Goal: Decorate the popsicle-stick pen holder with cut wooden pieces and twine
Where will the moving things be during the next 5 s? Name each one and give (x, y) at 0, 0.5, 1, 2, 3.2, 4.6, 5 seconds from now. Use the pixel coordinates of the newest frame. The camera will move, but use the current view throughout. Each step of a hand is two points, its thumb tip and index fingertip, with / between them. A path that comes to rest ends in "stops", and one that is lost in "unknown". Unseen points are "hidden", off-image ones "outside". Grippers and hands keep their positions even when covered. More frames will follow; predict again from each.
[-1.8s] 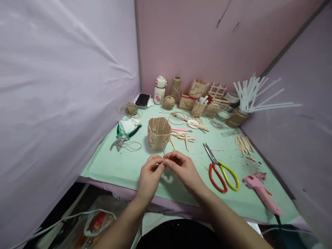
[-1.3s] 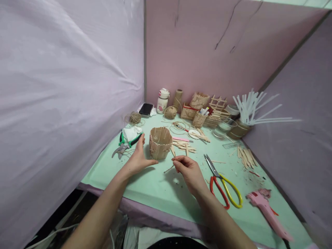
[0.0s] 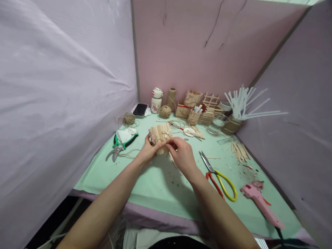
left hand: (166, 141)/(153, 132) (165, 141)/(154, 133) (164, 141)/(153, 133) (162, 138)/(152, 131) (161, 139)/(151, 132) (164, 146)/(148, 127) (164, 146)/(149, 127)
right hand: (167, 144)/(166, 146) (171, 142)/(170, 144) (170, 143)/(169, 144) (166, 148)/(162, 139) (161, 151)/(161, 141) (164, 151)/(164, 143) (164, 151)/(164, 143)

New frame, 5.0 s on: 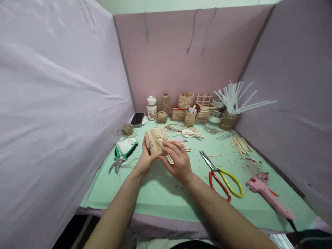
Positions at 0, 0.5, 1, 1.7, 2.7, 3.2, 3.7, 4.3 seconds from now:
popsicle-stick pen holder: (157, 140) (156, 141) (157, 141) (156, 140) (162, 144) (162, 146) stops
pink hot glue gun: (267, 194) (267, 194) (267, 194) (267, 194) (253, 169) (194, 160) (194, 162) (194, 164)
short piece of jute twine: (162, 144) (162, 144) (164, 144) (158, 141) (166, 145) (167, 146) (169, 147) (170, 147)
left hand: (162, 151)/(147, 135) (162, 150)/(146, 136) (163, 151)/(144, 135) (158, 148)/(151, 137) (165, 154)/(152, 138) (165, 156)/(149, 137) (168, 159)/(149, 137) (168, 159)/(150, 138)
right hand: (163, 156)/(161, 148) (164, 157)/(163, 150) (171, 150)/(171, 148) (197, 167)/(195, 165) (246, 175)/(232, 171) (195, 166)/(187, 168) (193, 168)/(188, 168) (193, 169)/(189, 169)

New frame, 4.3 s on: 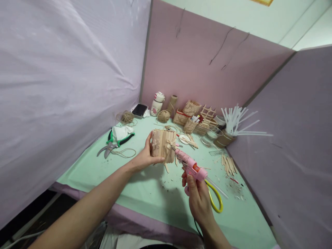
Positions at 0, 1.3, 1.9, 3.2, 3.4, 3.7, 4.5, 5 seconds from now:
popsicle-stick pen holder: (163, 145) (161, 143) (161, 141) (160, 141) (160, 141) (160, 141) (159, 141) (157, 138)
pink hot glue gun: (192, 169) (191, 170) (234, 200) (237, 210) stops
short piece of jute twine: (169, 147) (169, 146) (166, 142) (169, 143) (169, 143) (170, 143) (169, 143) (163, 141)
left hand: (165, 158)/(150, 132) (165, 155)/(148, 130) (163, 151)/(152, 133) (165, 154)/(147, 131) (166, 154)/(147, 132) (165, 154)/(147, 132) (164, 152)/(148, 132) (161, 150)/(144, 127)
right hand: (189, 175)/(183, 174) (189, 176)/(180, 176) (232, 203)/(234, 207) (172, 150)/(171, 145) (172, 151)/(170, 145) (172, 152)/(173, 143) (171, 153)/(170, 147) (175, 153)/(175, 148)

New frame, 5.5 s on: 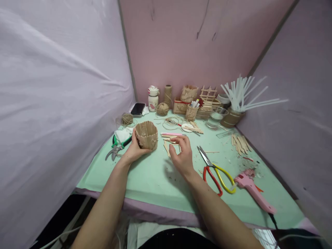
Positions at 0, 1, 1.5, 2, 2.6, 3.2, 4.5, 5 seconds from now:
left hand: (152, 149)/(133, 126) (159, 173)/(160, 159) (159, 173)/(158, 159) (162, 174)/(158, 160) (161, 175)/(161, 160) (160, 174)/(160, 160) (146, 158)/(137, 143) (149, 142)/(143, 128)
right hand: (172, 144)/(171, 141) (151, 169)/(151, 167) (151, 172)/(151, 175) (148, 175)/(153, 179) (150, 171)/(152, 171) (149, 175)/(151, 178) (161, 152)/(160, 144) (160, 146)/(161, 133)

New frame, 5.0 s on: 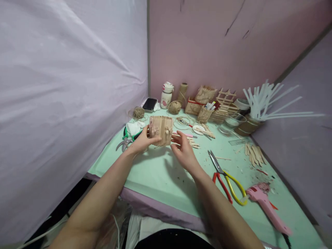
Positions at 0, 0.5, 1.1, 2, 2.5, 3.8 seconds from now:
popsicle-stick pen holder: (160, 131) (178, 130) (175, 128) (171, 126) (171, 126) (174, 128)
short piece of jute twine: (167, 133) (182, 133) (172, 128) (177, 130) (178, 130) (182, 134)
left hand: (162, 138)/(156, 124) (177, 136)/(177, 129) (168, 131)/(179, 129) (174, 134)/(161, 122) (174, 134)/(162, 121) (174, 132)/(169, 124)
right hand: (172, 143)/(175, 130) (187, 148)/(189, 139) (185, 157)/(186, 149) (176, 145)/(180, 149) (176, 144)/(175, 148) (191, 138)/(189, 137)

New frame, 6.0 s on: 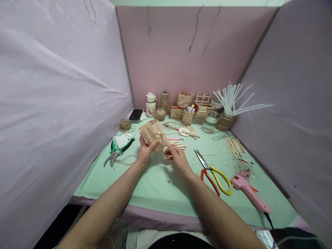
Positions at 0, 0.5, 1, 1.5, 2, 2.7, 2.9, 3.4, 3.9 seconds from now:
popsicle-stick pen holder: (154, 136) (154, 136) (159, 139) (158, 140) (159, 140) (161, 140) (161, 140) (161, 139) (158, 137)
left hand: (157, 140)/(148, 133) (157, 140)/(148, 132) (161, 142)/(157, 135) (160, 141)/(157, 134) (160, 142)/(154, 135) (163, 146)/(154, 133) (163, 145)/(154, 133) (162, 142)/(155, 133) (159, 140)/(155, 133)
right hand: (168, 145)/(166, 153) (170, 145)/(170, 146) (173, 143)/(172, 143) (173, 145)/(170, 145) (168, 146)/(172, 145) (168, 146)/(171, 141) (168, 146)/(170, 141) (169, 145)/(173, 141) (173, 143)/(175, 139)

